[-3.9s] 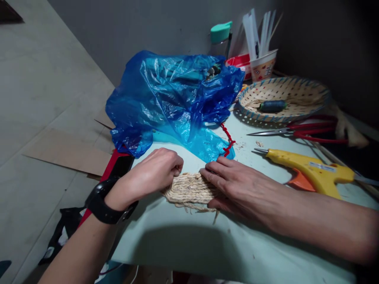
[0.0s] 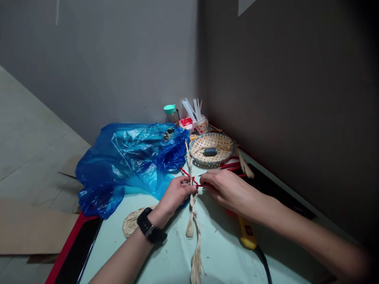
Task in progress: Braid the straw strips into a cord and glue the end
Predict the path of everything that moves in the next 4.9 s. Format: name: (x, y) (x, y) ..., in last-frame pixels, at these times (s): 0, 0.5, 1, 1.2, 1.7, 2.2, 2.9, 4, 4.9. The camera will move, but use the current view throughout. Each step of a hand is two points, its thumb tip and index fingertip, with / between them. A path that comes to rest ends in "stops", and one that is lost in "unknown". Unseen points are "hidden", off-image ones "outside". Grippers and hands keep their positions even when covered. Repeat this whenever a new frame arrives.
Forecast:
braided straw cord: (192, 193) (185, 178) (186, 180) (184, 179) (186, 175) (179, 196) (182, 189) (176, 174) (181, 166)
red string: (194, 181) (191, 183) (189, 183) (188, 183) (184, 179) (172, 180) (181, 175) hidden (177, 172)
left hand: (202, 188)/(199, 186) (189, 164)/(191, 165) (188, 183)/(185, 176) (195, 187)/(195, 187) (189, 179)/(190, 178) (188, 184)/(183, 182) (190, 182)/(190, 179) (191, 179)/(185, 178) (185, 183)/(181, 181)
right hand: (208, 186)/(210, 191) (205, 189)/(203, 195) (202, 188)/(204, 193) (198, 187)/(201, 193) (199, 192)/(195, 196) (176, 176)/(175, 178) (184, 172)/(182, 170) (188, 179)/(185, 179) (185, 188)/(184, 187)

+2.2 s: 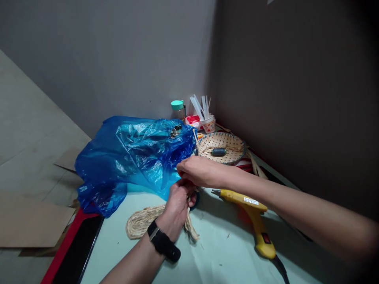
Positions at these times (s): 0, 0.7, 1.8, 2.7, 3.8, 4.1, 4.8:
braided straw cord: (189, 197) (192, 190) (186, 173) (191, 165) (185, 162) (186, 161) (189, 157)
red string: (182, 181) (189, 175) hidden (187, 172) (183, 179) hidden hidden
left hand: (198, 185)/(193, 183) (201, 183)/(199, 180) (203, 181)/(194, 178) (195, 184)/(191, 181) (195, 183)/(182, 181) (193, 182)/(182, 180) (197, 182)/(194, 181)
right hand: (185, 176)/(184, 178) (192, 172)/(190, 170) (198, 179)/(195, 180) (195, 189)/(194, 188) (188, 178)/(185, 180) (196, 186)/(190, 185) (190, 183)/(192, 182)

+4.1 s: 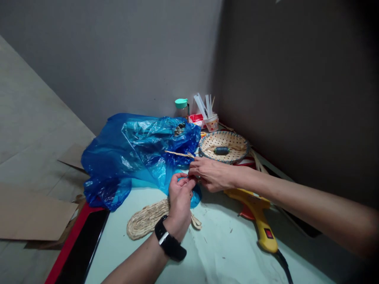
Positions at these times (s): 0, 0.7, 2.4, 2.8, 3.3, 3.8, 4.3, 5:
braided straw cord: (191, 158) (194, 154) hidden (200, 167) (197, 167) (201, 165) (194, 169) (194, 171)
red string: hidden hidden (196, 172) (201, 178) (203, 181) (204, 173) (199, 178) (199, 178)
left hand: (198, 178)/(187, 176) (202, 178)/(198, 178) unknown
right hand: (200, 182)/(194, 181) (194, 180)/(196, 179) (206, 181)/(215, 186) (209, 184)/(218, 190) (214, 187)/(225, 193) (217, 172)/(220, 175) (207, 200)/(205, 190) (207, 209)/(203, 196)

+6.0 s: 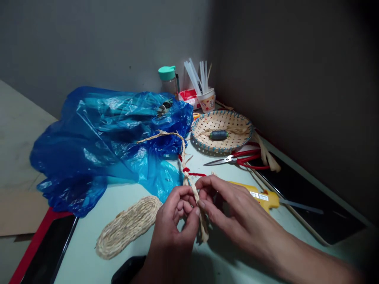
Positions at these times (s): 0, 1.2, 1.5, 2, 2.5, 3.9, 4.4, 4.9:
braided straw cord: (184, 164) (182, 169) (182, 167) (182, 166) (183, 170) (186, 175) (185, 173) (182, 169)
loose wide straw strip: (268, 156) (268, 156) (268, 156) (268, 156) (268, 156) (262, 133) (269, 127) (278, 152)
left hand: (202, 209)/(197, 196) (198, 203)/(198, 203) (200, 204)/(202, 203) (200, 205)/(203, 199) (202, 211)/(198, 212) (202, 207)/(197, 218) (203, 207)/(201, 217) (200, 209)/(200, 214)
right hand: (201, 200)/(198, 198) (202, 208)/(201, 197) (199, 213)/(202, 212) (204, 207)/(203, 204) (197, 203)/(202, 212) (263, 140)/(260, 140) (286, 137)/(277, 137) (194, 209)/(201, 210)

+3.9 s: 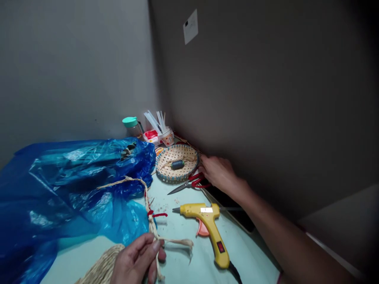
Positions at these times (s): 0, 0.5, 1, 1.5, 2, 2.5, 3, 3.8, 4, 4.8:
loose wide straw strip: (203, 159) (205, 155) (214, 172) stops
left hand: (162, 236)/(163, 251) (162, 236)/(164, 248) (160, 239)/(162, 245) (154, 231)/(159, 240) (154, 235)/(159, 243) (154, 236)/(158, 247) (156, 237)/(155, 238) (152, 236)/(152, 244) (152, 231)/(150, 245) (154, 232)/(154, 238)
right hand: (203, 165)/(203, 164) (214, 161)/(211, 161) (153, 240)/(161, 240) (159, 238)/(163, 245) (157, 245)/(163, 244) (161, 239)/(165, 240) (162, 237)/(166, 240) (165, 235)/(159, 243) (163, 237)/(158, 244) (160, 240)/(159, 243)

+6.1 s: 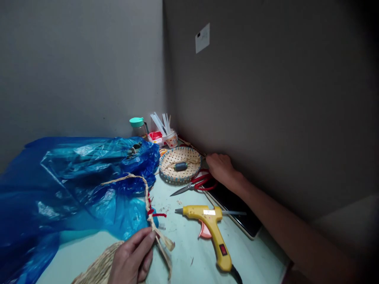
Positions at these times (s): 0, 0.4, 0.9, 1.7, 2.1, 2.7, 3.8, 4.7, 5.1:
braided straw cord: (148, 205) (148, 205) (147, 197) (151, 205) (149, 205) (147, 204) (151, 204) (150, 206) (148, 206)
loose wide straw strip: (207, 160) (200, 213) (178, 253) (183, 254) (194, 255) (200, 259) outside (168, 240) (161, 235)
right hand: (204, 170)/(206, 164) (185, 203)/(190, 206) (163, 240)/(170, 245) (165, 227)/(172, 234) (166, 233)/(165, 226) (183, 236)/(179, 236) (170, 248)/(188, 263) (173, 247)/(173, 254) unknown

